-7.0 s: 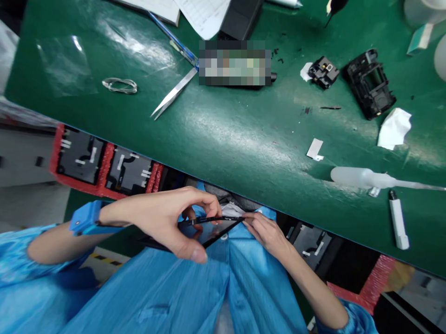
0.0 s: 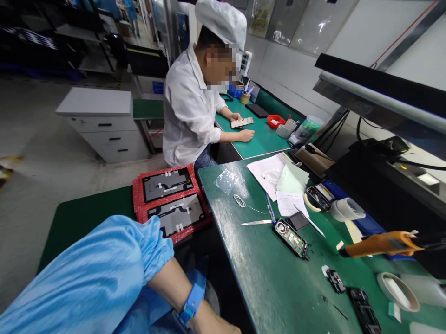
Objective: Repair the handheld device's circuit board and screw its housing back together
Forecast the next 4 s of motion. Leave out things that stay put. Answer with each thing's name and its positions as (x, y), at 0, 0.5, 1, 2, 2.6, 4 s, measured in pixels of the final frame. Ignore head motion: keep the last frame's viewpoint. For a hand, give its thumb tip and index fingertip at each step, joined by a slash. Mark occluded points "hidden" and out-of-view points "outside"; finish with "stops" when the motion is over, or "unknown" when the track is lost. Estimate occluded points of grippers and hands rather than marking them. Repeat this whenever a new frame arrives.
small translucent glue bottle with nozzle: (427, 329) (427, 329) (427, 329) outside outside outside

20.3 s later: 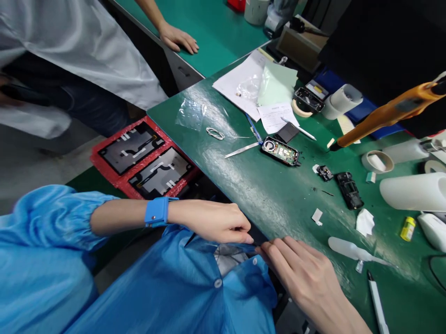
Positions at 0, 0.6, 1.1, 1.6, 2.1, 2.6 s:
black flat screen panel: (220, 250) (222, 247) (224, 245) (224, 243) (228, 242) (227, 234)
left hand: (251, 242)/(229, 240) (250, 241)/(230, 240) (252, 243)/(227, 241) (253, 239)/(229, 237) (254, 234)/(228, 231) (247, 220)/(223, 214)
right hand: (267, 247)/(268, 258) (276, 244)/(269, 263) (268, 239)/(272, 257) (268, 238)/(270, 258) (269, 237)/(268, 242) (355, 258)/(426, 282)

